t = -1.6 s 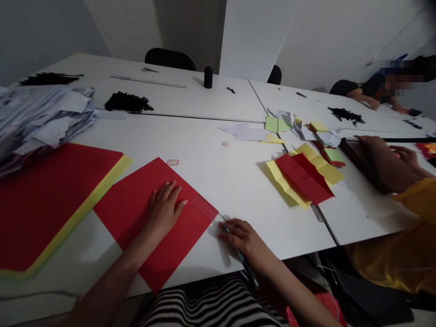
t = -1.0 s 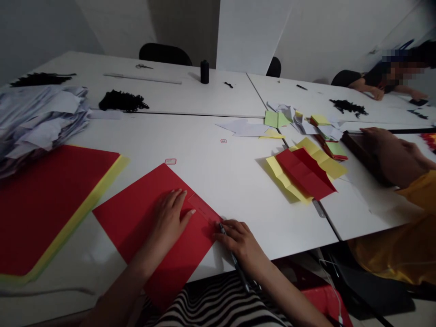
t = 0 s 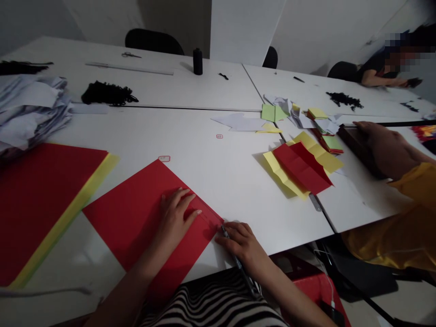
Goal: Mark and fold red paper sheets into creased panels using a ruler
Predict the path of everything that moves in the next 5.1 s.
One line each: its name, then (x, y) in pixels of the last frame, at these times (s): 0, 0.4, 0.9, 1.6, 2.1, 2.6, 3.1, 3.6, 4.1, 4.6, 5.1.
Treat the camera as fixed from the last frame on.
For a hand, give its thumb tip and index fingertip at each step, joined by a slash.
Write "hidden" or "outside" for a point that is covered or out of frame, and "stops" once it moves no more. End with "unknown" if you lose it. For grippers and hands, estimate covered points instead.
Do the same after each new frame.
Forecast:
black pen: (238, 262) (229, 251) (224, 248) (222, 245) (222, 245) (222, 245) (222, 245) (223, 244) (231, 190) (205, 174) (203, 176)
right hand: (225, 248)/(215, 240) (216, 237)/(207, 232) (211, 235)/(202, 229) (209, 233)/(200, 227) (210, 233)/(201, 227) (210, 233)/(202, 227) (210, 233)/(201, 227) (210, 233)/(201, 227) (209, 192)/(205, 191) (187, 181)/(193, 182) (186, 183)/(192, 183)

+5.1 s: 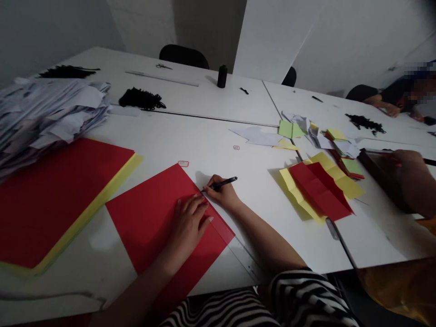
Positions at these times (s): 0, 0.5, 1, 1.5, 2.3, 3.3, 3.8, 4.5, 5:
clear plastic ruler: (227, 234) (227, 235) (228, 235) (223, 233) (215, 221) (215, 218) (212, 216) stops
black pen: (220, 183) (220, 184) (227, 178) (232, 248) (212, 220) (222, 218) stops
left hand: (209, 215)/(209, 207) (209, 215)/(210, 207) (208, 215)/(210, 206) (198, 208)/(203, 198) (191, 193)/(190, 184) (195, 197)/(192, 184) (195, 194)/(191, 181) stops
right hand: (204, 189)/(209, 189) (203, 189)/(208, 190) (210, 180)/(213, 182) (221, 237)/(211, 234) (204, 213)/(193, 208) (210, 218)/(203, 211) (209, 218)/(202, 209) stops

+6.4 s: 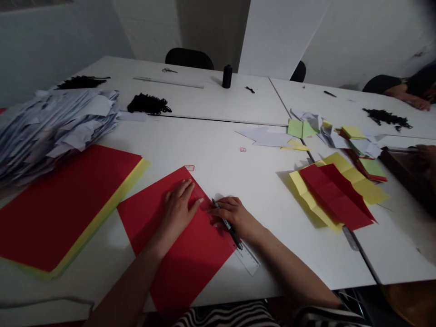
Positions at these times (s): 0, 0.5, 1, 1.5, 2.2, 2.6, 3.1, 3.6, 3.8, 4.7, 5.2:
flat red paper sheet: (178, 228) (178, 228) (178, 228) (178, 228) (178, 228) (178, 228) (178, 234) (191, 226) (204, 232) (204, 244) (208, 249)
clear plastic ruler: (219, 221) (219, 222) (217, 223) (217, 223) (217, 222) (220, 222) (214, 214) (248, 179) (246, 186) (226, 212) (227, 213)
black pen: (227, 224) (233, 208) (209, 168) (208, 169) (209, 168) (225, 202) (218, 233) (259, 201) (267, 212) (228, 234) (234, 231)
left hand: (200, 198)/(196, 184) (199, 199)/(196, 184) (199, 200)/(195, 186) (199, 200)/(195, 186) (199, 199)/(196, 186) (199, 199)/(196, 185) (181, 214)/(173, 200) (204, 222)/(209, 206) (205, 234)/(221, 223) (206, 210)/(200, 196) (212, 224)/(213, 208)
right hand: (213, 224)/(208, 214) (217, 204)/(210, 198) (193, 172)/(199, 174) (194, 172)/(200, 176) (195, 171)/(201, 175) (211, 197)/(208, 195) (224, 223)/(215, 215) (258, 193)/(254, 190) (264, 203)/(262, 202) (233, 224)/(221, 218) (239, 224)/(226, 218)

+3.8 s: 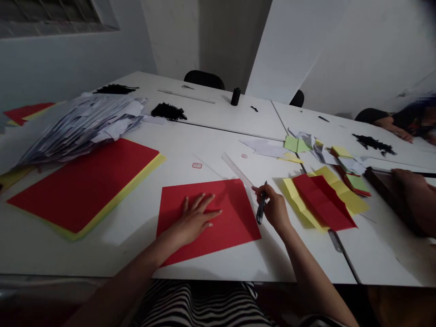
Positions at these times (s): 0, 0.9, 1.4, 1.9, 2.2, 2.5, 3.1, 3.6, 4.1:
flat red paper sheet: (206, 217) (206, 225) (208, 230) (206, 231) (205, 230) (204, 227) (207, 218) stops
clear plastic ruler: (246, 182) (226, 204) (227, 204) (234, 208) (234, 209) (228, 205) (227, 198) stops
black pen: (262, 204) (226, 222) (232, 221) (238, 224) (241, 230) (234, 225) (229, 213) stops
left hand: (207, 221)/(221, 213) (209, 200)/(205, 188) (214, 212)/(216, 199) (214, 211)/(219, 201) (211, 209)/(218, 199) (212, 203)/(211, 186) (212, 188)/(207, 178) (211, 186)/(207, 175) (211, 185)/(206, 174)
right hand: (260, 197)/(258, 196) (231, 215)/(222, 208) (237, 216)/(226, 209) (243, 219)/(233, 211) (246, 225)/(235, 215) (240, 219)/(227, 211) (234, 208)/(222, 199) (236, 210)/(226, 198) (236, 209)/(226, 197)

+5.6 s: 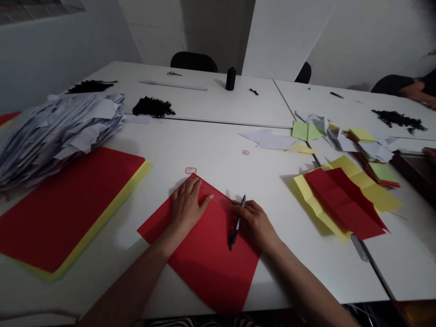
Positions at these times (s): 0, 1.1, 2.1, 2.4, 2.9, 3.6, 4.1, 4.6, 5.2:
black pen: (237, 223) (237, 223) (237, 223) (237, 222) (237, 223) (236, 172) (230, 174) (230, 174) (237, 167)
right hand: (243, 217)/(229, 207) (243, 217)/(229, 207) (241, 217)/(229, 207) (242, 217)/(229, 207) (241, 217)/(229, 207) (221, 177)/(221, 175) (212, 178)/(222, 182) (212, 179)/(221, 183) (219, 167)/(225, 171)

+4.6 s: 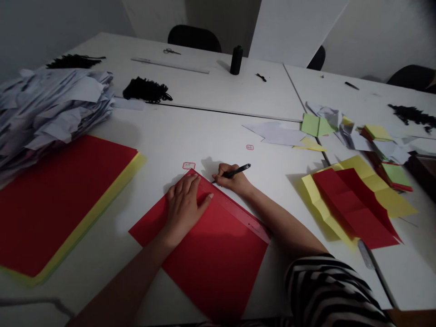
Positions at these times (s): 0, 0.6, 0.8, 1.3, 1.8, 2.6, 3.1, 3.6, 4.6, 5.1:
clear plastic ruler: (227, 204) (227, 203) (228, 203) (230, 207) (237, 212) (243, 217) (243, 215) (241, 221) (244, 216) (243, 216)
black pen: (232, 173) (241, 165) (244, 179) (239, 225) (264, 246) (262, 243) (262, 242) (264, 246) (261, 242) (260, 241)
left hand: (209, 193)/(201, 178) (209, 193)/(201, 178) (209, 193)/(201, 178) (209, 193)/(200, 175) (210, 194)/(202, 177) (227, 209)/(224, 194) (228, 212)/(224, 194) (154, 174)/(163, 166) (226, 209)/(223, 197) (227, 209)/(223, 193)
right hand: (212, 177)/(222, 181) (221, 164)/(226, 169) (223, 179)/(221, 177) (230, 215)/(219, 210) (254, 234)/(242, 228) (252, 230)/(240, 222) (252, 231)/(241, 223) (256, 233)/(243, 225) (249, 230)/(240, 222) (252, 228)/(240, 221)

